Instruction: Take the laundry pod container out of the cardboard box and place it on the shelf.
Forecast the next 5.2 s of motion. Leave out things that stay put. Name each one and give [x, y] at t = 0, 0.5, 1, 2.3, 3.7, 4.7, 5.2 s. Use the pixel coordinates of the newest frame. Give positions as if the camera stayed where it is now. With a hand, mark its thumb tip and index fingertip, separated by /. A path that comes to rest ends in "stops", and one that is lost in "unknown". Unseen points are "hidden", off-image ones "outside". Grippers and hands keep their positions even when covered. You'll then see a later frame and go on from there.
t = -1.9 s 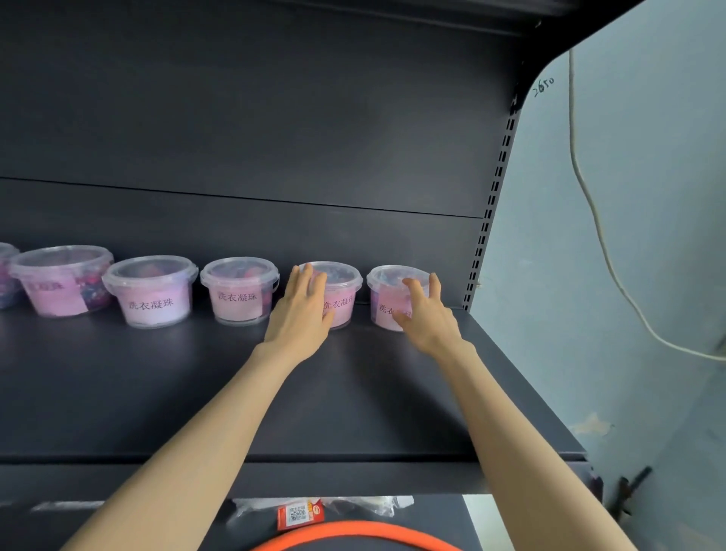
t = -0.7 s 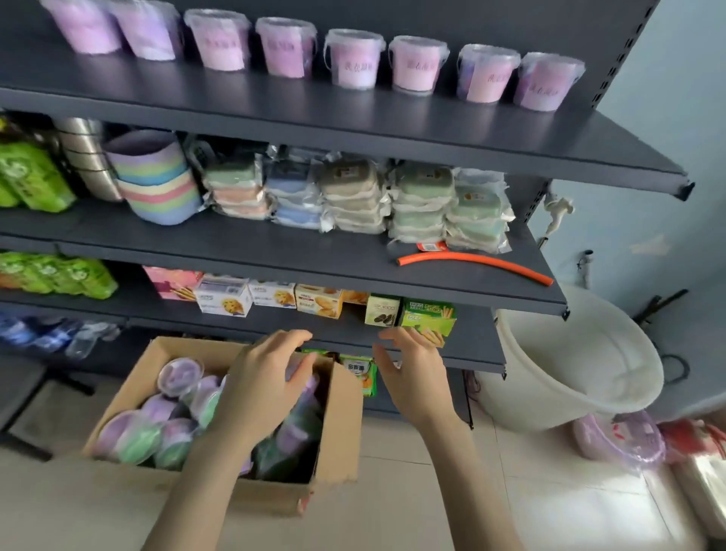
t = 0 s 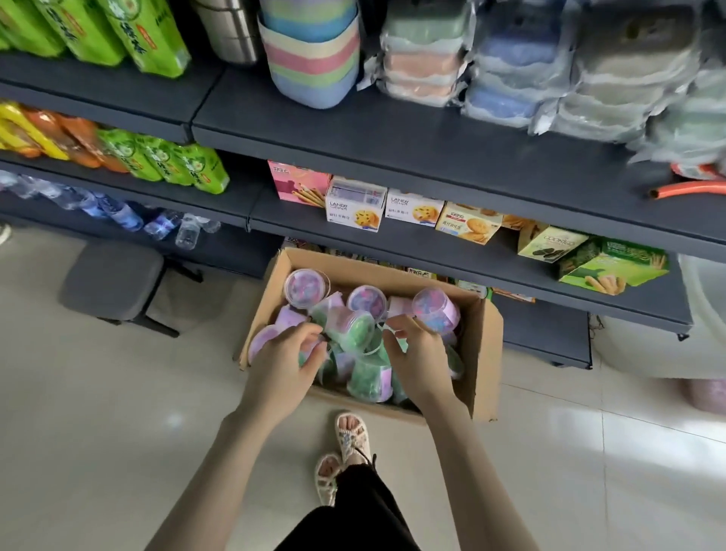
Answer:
tub of pink and blue laundry pods: [304, 287] [304, 287] [304, 287] [332, 288] [348, 283] [246, 227] outside
tub of pink and blue laundry pods: [434, 309] [434, 309] [434, 309] [429, 301] [428, 304] [346, 233] outside
left hand: [322, 344]/[321, 333] [291, 316]/[289, 310] [304, 289]/[287, 290] [346, 290]/[321, 280] [361, 286]/[337, 275] [254, 221]/[242, 221] outside
right hand: [387, 329]/[386, 321] [337, 308]/[336, 306] [324, 286]/[333, 282] [405, 293]/[428, 291] [438, 302]/[439, 317] [329, 261]/[380, 227] outside

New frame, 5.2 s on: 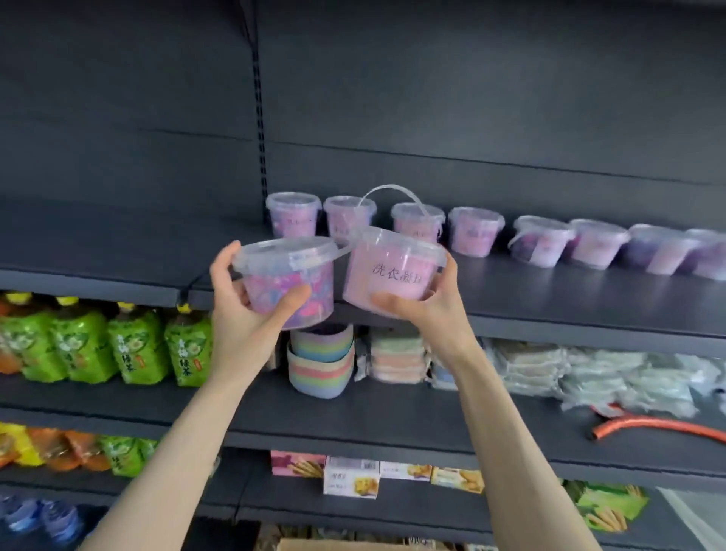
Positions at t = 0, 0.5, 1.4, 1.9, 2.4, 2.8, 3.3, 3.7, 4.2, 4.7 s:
tub of pink and blue laundry pods: [288, 279] [285, 243] [279, 236] [282, 232] [282, 231] [278, 228] [270, 225] stops
tub of pink and blue laundry pods: [391, 273] [361, 249] [351, 240] [353, 239] [346, 238] [337, 235] [329, 231] stops
left hand: [305, 287]/[243, 240] [287, 257]/[264, 208] [296, 241]/[266, 216] [279, 221]/[263, 208] [288, 243]/[246, 209] [289, 241]/[243, 206] [276, 239]/[244, 218] [272, 255]/[269, 247] outside outside
right hand: [376, 306]/[424, 246] [336, 264]/[393, 222] [328, 252]/[381, 212] [334, 251]/[378, 214] [326, 256]/[377, 213] [316, 252]/[370, 209] [314, 249]/[365, 207] [351, 265]/[361, 256] outside outside

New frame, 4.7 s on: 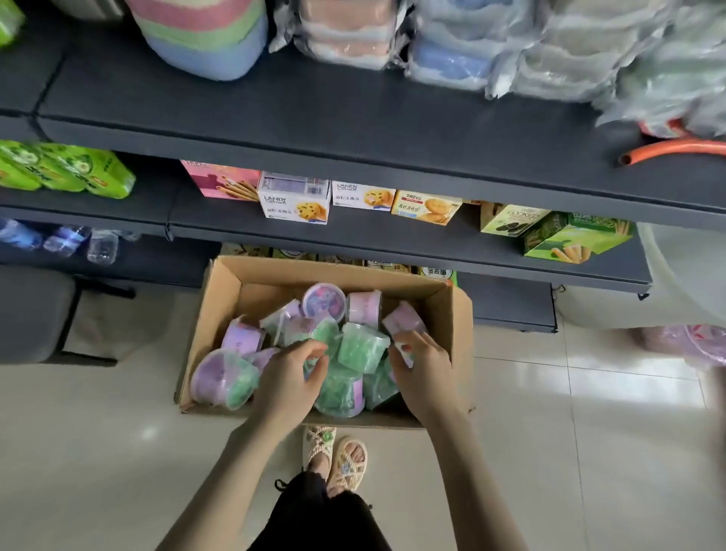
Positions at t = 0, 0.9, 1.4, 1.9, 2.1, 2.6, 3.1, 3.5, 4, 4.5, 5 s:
tub of pink and blue laundry pods: [324, 302] [329, 302] [326, 308] [292, 367] [284, 357] [299, 344] [322, 321] [479, 374] outside hidden hidden
tub of pink and blue laundry pods: [242, 337] [242, 337] [242, 337] [242, 337] [242, 337] [250, 337] [242, 306] [371, 369] hidden hidden hidden
left hand: [325, 361]/[327, 345] [321, 292]/[308, 292] [315, 302]/[310, 297] [270, 341]/[280, 342] [252, 347]/[258, 358] [242, 328]/[233, 329] [220, 298]/[222, 284] [338, 356]/[344, 359] unknown
right hand: [392, 343]/[392, 332] [342, 300]/[348, 285] [346, 293]/[335, 295] [281, 360]/[295, 356] [279, 347]/[301, 351] [294, 331]/[319, 343] [327, 311]/[347, 312] [517, 371]/[472, 347] outside unknown

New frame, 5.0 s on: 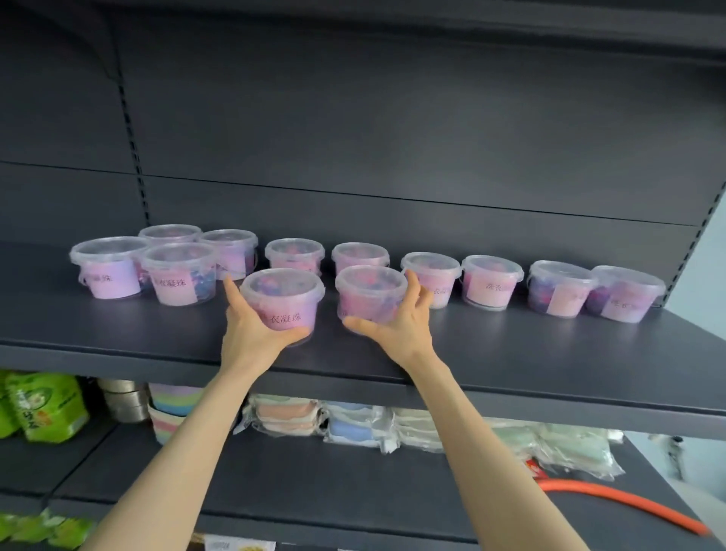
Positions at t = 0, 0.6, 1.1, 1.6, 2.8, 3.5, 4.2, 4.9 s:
tub of pink and blue laundry pods: [370, 298] [355, 292] [347, 290] stops
tub of pink and blue laundry pods: [282, 303] [279, 286] [276, 285] stops
left hand: [308, 330]/[229, 274] [296, 307]/[250, 289] [291, 307]/[246, 292] [274, 329]/[251, 318] outside outside outside outside
right hand: [342, 321]/[406, 268] [337, 305]/[391, 272] [327, 310]/[384, 265] [336, 333]/[370, 287] outside outside outside outside

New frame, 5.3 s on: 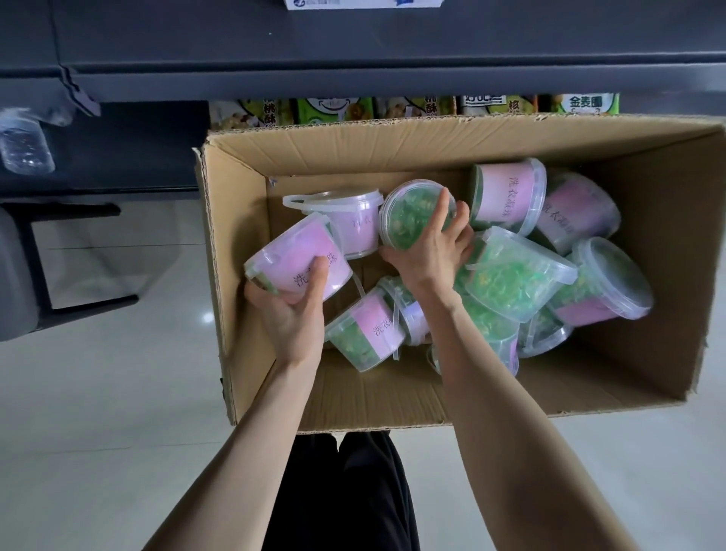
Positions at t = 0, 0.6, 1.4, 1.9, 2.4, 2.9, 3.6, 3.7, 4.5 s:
tub of green laundry pods: [297, 259] [296, 472] hidden hidden hidden hidden hidden hidden hidden
tub of green laundry pods: [416, 216] [596, 466] hidden hidden hidden hidden hidden hidden hidden
left hand: [323, 261]/[271, 265] [360, 499]/[226, 346] unknown
right hand: [379, 241]/[446, 190] outside/[670, 390] unknown

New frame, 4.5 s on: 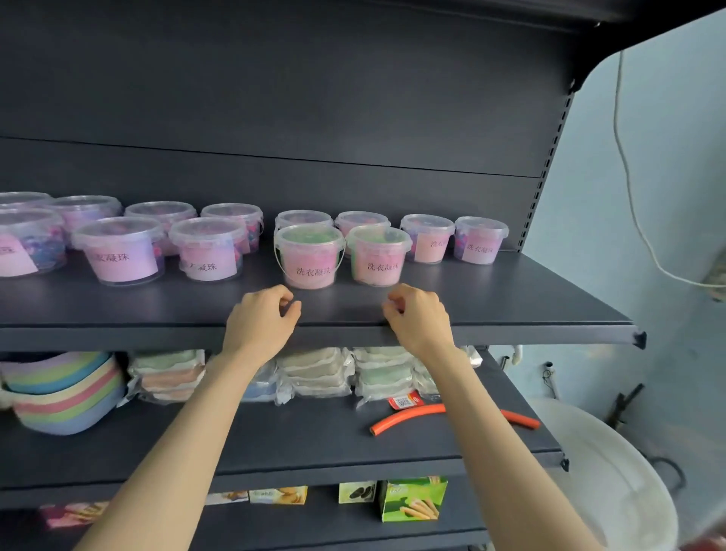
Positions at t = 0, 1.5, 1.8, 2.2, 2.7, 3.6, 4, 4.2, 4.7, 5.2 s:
tub of green laundry pods: outside outside outside outside outside outside outside outside outside [385, 482]
tub of green laundry pods: hidden outside outside outside outside outside outside outside outside [537, 477]
left hand: [296, 297]/[291, 294] outside outside outside outside outside outside outside outside [396, 482]/[328, 392]
right hand: [389, 302]/[390, 298] outside outside outside outside outside outside outside outside [557, 498]/[565, 434]

